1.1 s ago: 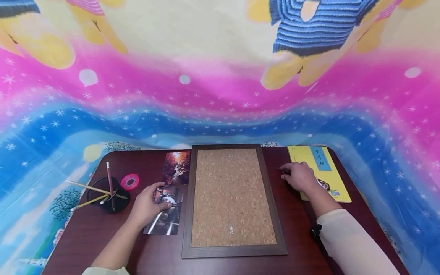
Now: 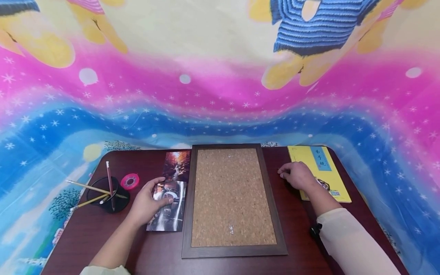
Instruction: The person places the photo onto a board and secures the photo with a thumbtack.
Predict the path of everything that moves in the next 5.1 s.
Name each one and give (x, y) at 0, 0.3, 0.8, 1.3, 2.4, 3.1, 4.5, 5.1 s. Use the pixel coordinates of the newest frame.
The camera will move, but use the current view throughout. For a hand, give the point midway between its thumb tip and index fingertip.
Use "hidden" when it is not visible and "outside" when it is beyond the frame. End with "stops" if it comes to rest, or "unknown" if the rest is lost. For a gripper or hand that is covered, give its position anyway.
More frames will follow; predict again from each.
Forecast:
motorcycle photo: (167, 205) (169, 204) (172, 200) (182, 195) (206, 181) (213, 175) (225, 167) (229, 166)
small thumbtack: (279, 174) (278, 175) (273, 174) (269, 172) (260, 168) (253, 165) (241, 158) (239, 156)
left hand: (169, 189) (172, 189) (174, 184) (184, 178) (200, 168) (206, 163) (221, 154) (226, 156)
right hand: (283, 174) (281, 174) (276, 173) (272, 172) (262, 167) (256, 164) (243, 157) (242, 156)

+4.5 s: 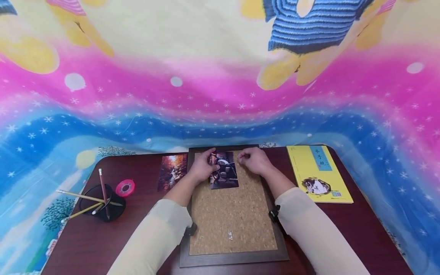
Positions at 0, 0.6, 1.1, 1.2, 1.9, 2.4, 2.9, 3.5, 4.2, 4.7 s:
small thumbtack: (239, 160) (236, 158) (231, 156) (231, 156) (226, 154) stops
right hand: (240, 159) (239, 158) (234, 157) (233, 157) (229, 153) stops

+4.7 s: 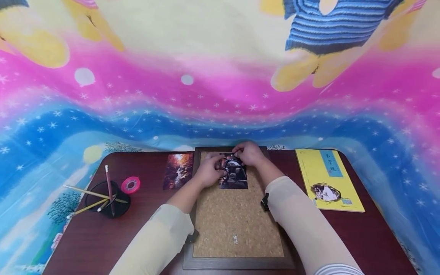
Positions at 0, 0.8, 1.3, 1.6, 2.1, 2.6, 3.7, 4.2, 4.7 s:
autumn forest photo: (178, 171) (178, 171) (178, 171) (178, 171) (178, 171) (177, 176) (176, 177) (173, 178) (173, 181)
left hand: (227, 163) (214, 163) (203, 165) (195, 166) (185, 168) (177, 171) (174, 171) (171, 172) (170, 174)
right hand: (236, 153) (247, 156) (256, 157) (265, 159) (276, 165) (287, 169) (288, 172) stops

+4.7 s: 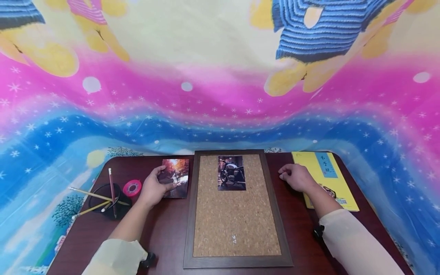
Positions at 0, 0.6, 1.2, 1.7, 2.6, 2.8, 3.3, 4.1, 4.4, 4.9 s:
autumn forest photo: (174, 178) (178, 179) (188, 181) (199, 188) (216, 201) (220, 203) (228, 213) (233, 221) (235, 222) (235, 219)
small thumbtack: (280, 176) (280, 175) (273, 176) (270, 178) (261, 185) (260, 185) (255, 188) (246, 188) (241, 190) (235, 191)
left hand: (171, 176) (175, 175) (184, 177) (196, 182) (213, 195) (216, 197) (222, 203) (226, 213) stops
right hand: (283, 174) (283, 172) (277, 175) (273, 178) (264, 185) (262, 187) (258, 189) (250, 190) (246, 191) (239, 192)

